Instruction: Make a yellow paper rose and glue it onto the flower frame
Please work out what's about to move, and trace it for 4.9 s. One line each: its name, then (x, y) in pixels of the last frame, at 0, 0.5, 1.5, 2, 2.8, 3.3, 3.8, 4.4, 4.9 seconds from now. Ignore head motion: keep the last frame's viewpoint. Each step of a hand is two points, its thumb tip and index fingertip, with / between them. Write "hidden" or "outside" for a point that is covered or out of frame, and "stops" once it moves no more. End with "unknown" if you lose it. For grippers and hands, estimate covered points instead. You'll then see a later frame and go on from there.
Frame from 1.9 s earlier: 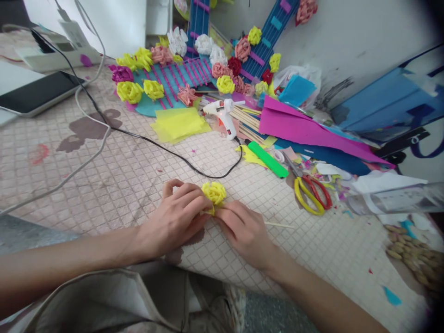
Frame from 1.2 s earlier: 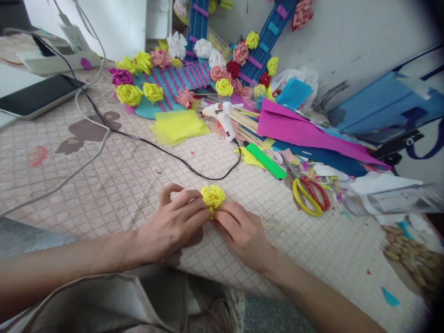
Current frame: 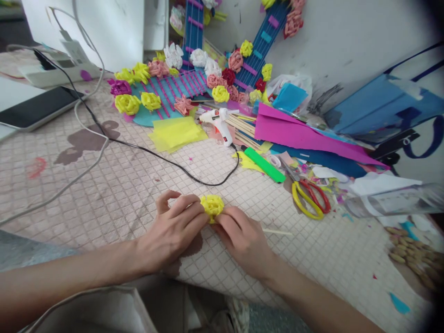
yellow paper rose: (212, 206) (212, 206) (202, 196) (198, 193) (195, 199) (186, 196) stops
wooden skewer: (265, 230) (267, 232) (251, 175) (239, 168) stops
white hot glue gun: (219, 121) (219, 121) (219, 121) (219, 121) (268, 139) (242, 201) (239, 172) (238, 170) (246, 162)
left hand: (203, 222)/(209, 221) (205, 222)/(209, 220) (190, 201)/(194, 206) (186, 199)/(191, 206) (176, 206)/(189, 209) (167, 202)/(178, 206) stops
right hand: (220, 225)/(215, 223) (219, 226)/(214, 225) (255, 181)/(252, 183) (237, 152)/(240, 146) (257, 157)/(260, 160) (239, 213)/(242, 210) (238, 189)/(240, 190) (243, 181)/(242, 170) (248, 170)/(244, 181)

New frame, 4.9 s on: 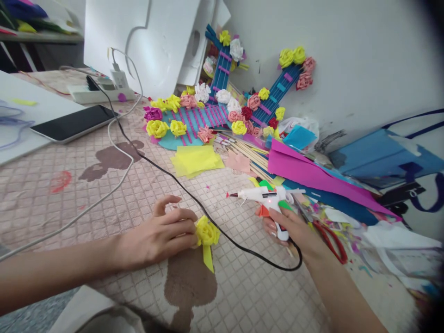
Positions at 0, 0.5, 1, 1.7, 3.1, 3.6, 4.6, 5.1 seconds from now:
yellow paper rose: (207, 232) (207, 232) (208, 232) (207, 235) (209, 230) (210, 230) (215, 233) (217, 232)
white hot glue gun: (267, 200) (253, 225) (241, 219) (276, 226) (255, 242) (257, 240) (265, 238) (267, 236)
left hand: (191, 238)/(200, 243) (191, 238)/(200, 245) (192, 238)/(200, 246) (192, 241)/(199, 243) (200, 239)/(202, 240) (201, 239)/(203, 240) (209, 241)/(217, 229) (212, 244)/(226, 221)
right hand: (269, 209)/(262, 219) (256, 240)/(254, 235) (256, 230)/(249, 217) (268, 246)/(271, 248) (254, 257)/(270, 260) (256, 256)/(257, 253) (263, 255)/(257, 244) (264, 254)/(255, 242)

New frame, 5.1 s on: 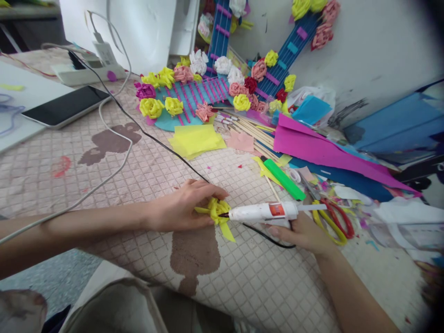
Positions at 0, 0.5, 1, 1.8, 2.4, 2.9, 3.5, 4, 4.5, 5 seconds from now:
yellow paper rose: (219, 210) (221, 199) (225, 151) (211, 134) (212, 149) (214, 155) (222, 167) (220, 168) (220, 168) (222, 173)
white hot glue gun: (269, 213) (282, 208) (278, 195) (247, 142) (235, 131) (241, 129) stops
left hand: (213, 221)/(227, 200) (214, 207)/(229, 184) (220, 158)/(228, 132) (203, 146)/(204, 120) (206, 159)/(211, 132) (208, 162)/(214, 135) (214, 174)/(223, 150) (212, 175)/(223, 147) (212, 175)/(221, 149) (216, 177)/(223, 151)
right hand: (266, 229)/(257, 220) (276, 227)/(268, 218) (274, 211)/(267, 204) (241, 153)/(240, 151) (232, 141)/(236, 138) (257, 127)/(259, 116) (242, 151)/(244, 149) (233, 143)/(237, 140) (253, 139)/(255, 132) (272, 188)/(274, 190)

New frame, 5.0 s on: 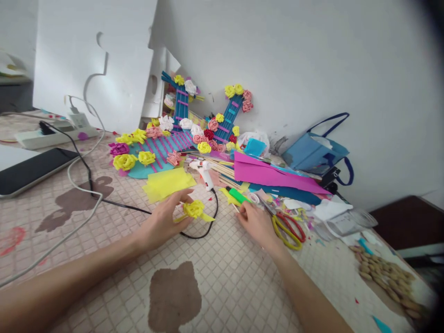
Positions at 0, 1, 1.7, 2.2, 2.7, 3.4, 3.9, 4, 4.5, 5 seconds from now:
yellow paper rose: (194, 210) (196, 212) (191, 205) (192, 206) (192, 207) (192, 208) (210, 212) (214, 212) (214, 213) (204, 208)
wooden skewer: (239, 211) (238, 211) (238, 212) (235, 213) (213, 194) (268, 187) (254, 199) (248, 205) (235, 221) (228, 217)
left hand: (189, 215)/(192, 192) (191, 218)/(194, 194) (187, 210)/(189, 187) (187, 212)/(191, 190) (187, 213)/(191, 191) (188, 213)/(191, 191) (206, 220)/(211, 194) (210, 220)/(216, 195) (208, 221)/(214, 196) (200, 213)/(207, 193)
right hand: (239, 213)/(241, 215) (236, 210)/(232, 212) (241, 222)/(239, 222) (239, 219)/(241, 223) (212, 198)/(211, 199) (267, 192)/(266, 192) (256, 202)/(254, 204) (249, 209)/(248, 210) (228, 228)/(229, 228) (235, 220)/(231, 224)

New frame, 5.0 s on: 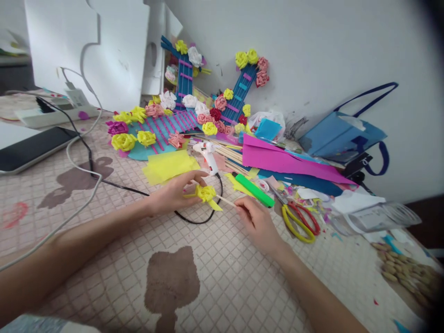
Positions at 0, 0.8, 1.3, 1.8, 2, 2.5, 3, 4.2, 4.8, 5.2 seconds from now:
yellow paper rose: (206, 193) (228, 259) (201, 187) (199, 189) (200, 189) (209, 198) (225, 241) stops
wooden skewer: (232, 204) (250, 198) (241, 197) (235, 203) (235, 204) (250, 195) (253, 241) (258, 271) (262, 269) (263, 270)
left hand: (201, 198)/(209, 177) (219, 270)/(242, 234) (196, 194)/(206, 172) (188, 197)/(203, 178) (193, 200)/(205, 178) (204, 210)/(217, 183) (207, 236)/(238, 220) (225, 273)/(225, 274) (228, 272)/(235, 269) (227, 275)/(229, 273)
right hand: (239, 208)/(235, 212) (247, 202)/(244, 203) (247, 203)/(243, 204) (240, 208)/(238, 208) (240, 208)/(238, 209) (252, 202)/(249, 202) (260, 248)/(255, 244) (238, 274)/(234, 274) (249, 273)/(242, 270) (243, 274)/(239, 273)

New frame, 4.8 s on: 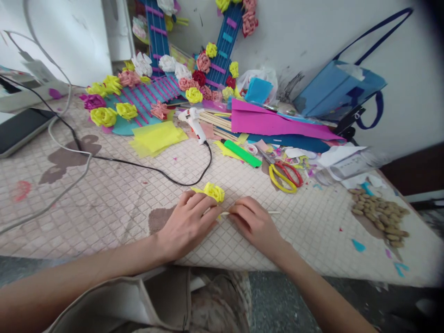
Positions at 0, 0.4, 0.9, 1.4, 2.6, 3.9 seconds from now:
wooden skewer: (244, 213) (245, 213) (258, 208) (258, 208) (260, 213) (260, 211)
right hand: (233, 216)/(228, 216) (228, 218)/(225, 218) (220, 216)/(222, 216) (224, 215)/(220, 216) stops

